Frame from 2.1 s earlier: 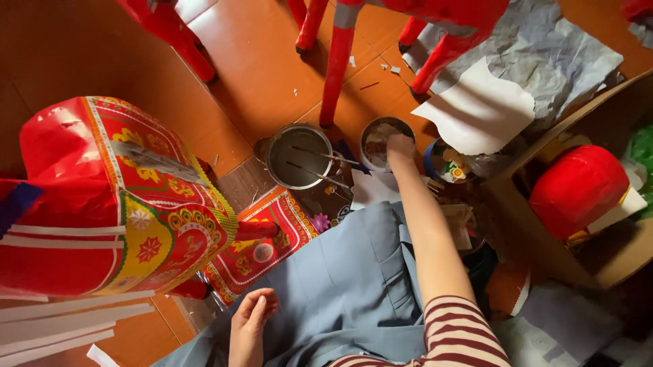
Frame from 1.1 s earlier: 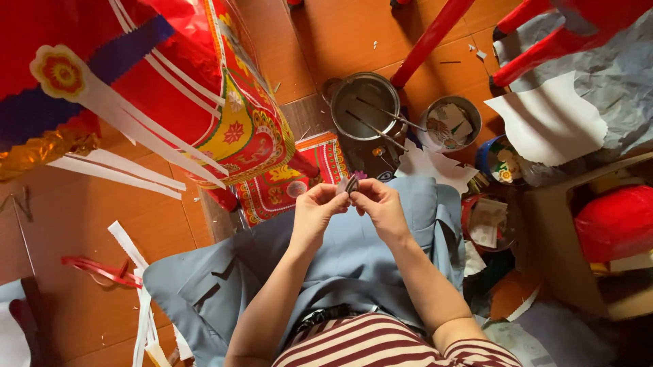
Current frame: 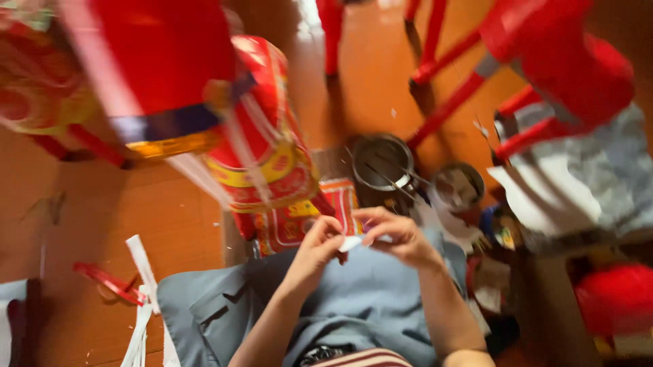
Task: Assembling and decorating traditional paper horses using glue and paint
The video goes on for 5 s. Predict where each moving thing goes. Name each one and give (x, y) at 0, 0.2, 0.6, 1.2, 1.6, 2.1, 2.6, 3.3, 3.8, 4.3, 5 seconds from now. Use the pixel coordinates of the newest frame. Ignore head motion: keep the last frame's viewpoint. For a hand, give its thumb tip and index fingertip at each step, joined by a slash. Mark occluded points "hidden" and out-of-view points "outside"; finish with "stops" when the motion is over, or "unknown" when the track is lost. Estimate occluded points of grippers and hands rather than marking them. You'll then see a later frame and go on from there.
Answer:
paper eye cutout: (350, 243) (305, 253) (240, 252) (118, 61) (131, 46) (95, 42) (97, 45) (93, 66) stops
paper eye cutout: hidden (305, 255) (235, 261) (209, 43) (206, 43) (198, 48) (199, 54) (209, 54) stops
long thin glue brush: (390, 183) (390, 183) (390, 183) hidden hidden hidden hidden hidden (384, 180) (358, 192) (218, 32)
left hand: (344, 240)/(340, 230) (302, 254)/(307, 253) (233, 269)/(231, 257) (59, 79)/(54, 67) (88, 55)/(67, 44) (70, 121)/(46, 76) (60, 123)/(53, 78) (66, 172)/(48, 130) (152, 262)/(156, 250) (171, 251)/(180, 241) (175, 221)/(195, 179)
right hand: (371, 240)/(369, 241) (301, 259)/(301, 259) (215, 276)/(213, 277) (209, 54)/(222, 21) (198, 53)/(208, 39) (180, 63)/(178, 31) (185, 58)/(179, 29) (296, 56)/(286, 43) (392, 198)/(393, 184) (357, 207)/(351, 204) (297, 81)/(263, 53)

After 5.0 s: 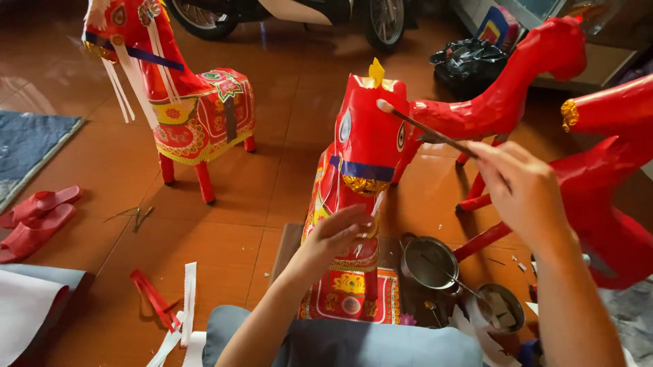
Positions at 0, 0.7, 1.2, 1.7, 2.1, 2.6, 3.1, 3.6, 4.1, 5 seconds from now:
long thin glue brush: (431, 131) (444, 173) (445, 149) (442, 112) (436, 177) (428, 193) (447, 179) (439, 285) (431, 283) (431, 283)
left hand: (358, 227)/(365, 208) (364, 219)/(373, 202) (371, 220)/(378, 203) (369, 218)/(375, 202) (365, 225)/(370, 201) (334, 197)/(340, 167) (331, 194)/(338, 167) (308, 255)/(304, 243) (294, 263)/(292, 253) (280, 267)/(284, 259)
right hand: (484, 163)/(471, 146) (496, 188)/(478, 173) (494, 166)/(480, 153) (491, 146)/(480, 130) (465, 203)/(464, 193) (461, 214)/(457, 204) (466, 216)/(462, 205) (458, 301)/(452, 290) (521, 347)/(520, 349) outside

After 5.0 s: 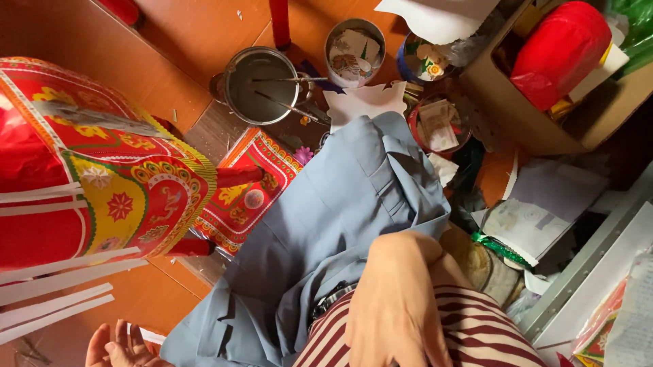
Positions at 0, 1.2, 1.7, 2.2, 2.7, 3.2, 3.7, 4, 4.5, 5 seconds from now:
jagged white paper blaze cutout: hidden hidden hidden hidden hidden outside (160, 350) (172, 358) (171, 365) (184, 297)
white paper cutout: hidden hidden hidden hidden hidden hidden hidden hidden (154, 362) outside
left hand: (107, 346)/(102, 332) outside outside outside outside outside outside outside outside outside
right hand: (401, 340)/(357, 359) (236, 304)/(230, 305) (227, 316)/(225, 312) (232, 325)/(227, 321) (248, 313)/(242, 309) (259, 287)/(255, 286) (194, 333)/(204, 322) (191, 329)/(201, 320) (194, 337)/(199, 330) (195, 297)/(204, 296)

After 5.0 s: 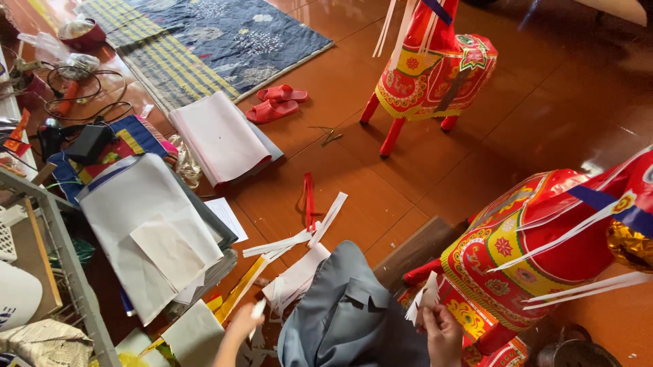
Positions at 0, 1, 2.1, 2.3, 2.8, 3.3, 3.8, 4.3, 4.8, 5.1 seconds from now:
jagged white paper blaze cutout: (424, 299) (528, 331) outside outside outside outside outside outside outside outside
left hand: (266, 317)/(262, 312) (507, 325)/(508, 315) outside outside outside outside (642, 228)/outside (639, 242)/outside outside outside
right hand: (426, 309)/(422, 314) (524, 351)/(533, 337) outside outside outside outside outside outside outside outside

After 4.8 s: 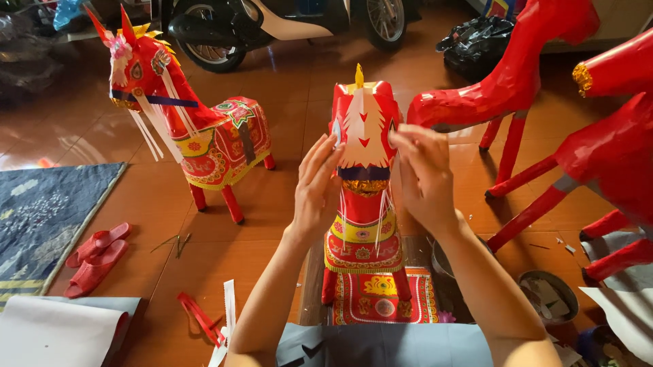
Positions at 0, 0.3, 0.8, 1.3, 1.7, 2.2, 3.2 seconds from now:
left hand: (334, 177)/(345, 148) (341, 182)/(353, 148) (338, 194)/(348, 162) (344, 201)/(346, 160) (333, 202)/(341, 167) (317, 197)/(326, 167) (325, 160)/(338, 134)
right hand: (404, 154)/(387, 134) (402, 131)/(382, 117) (364, 150)/(347, 134) (412, 197)/(385, 162) (410, 196)/(385, 165) (425, 172)/(413, 156) (402, 155)/(386, 133)

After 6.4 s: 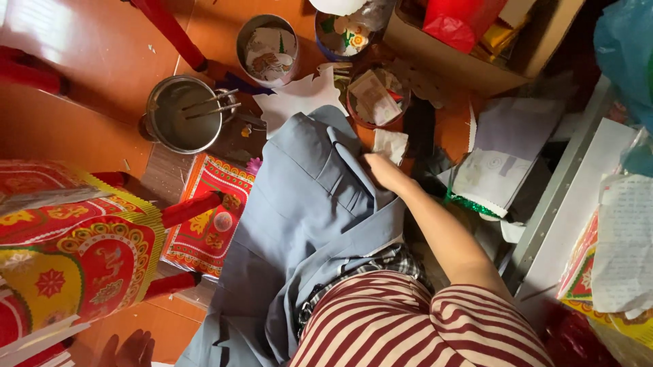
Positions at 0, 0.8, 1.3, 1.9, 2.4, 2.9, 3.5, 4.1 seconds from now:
blue and white pen-like tool: hidden hidden hidden hidden hidden (209, 271) outside hidden
right hand: (365, 161)/(357, 158) (329, 133)/(326, 135) (289, 148)/(280, 148) (319, 203)/(316, 209) unknown

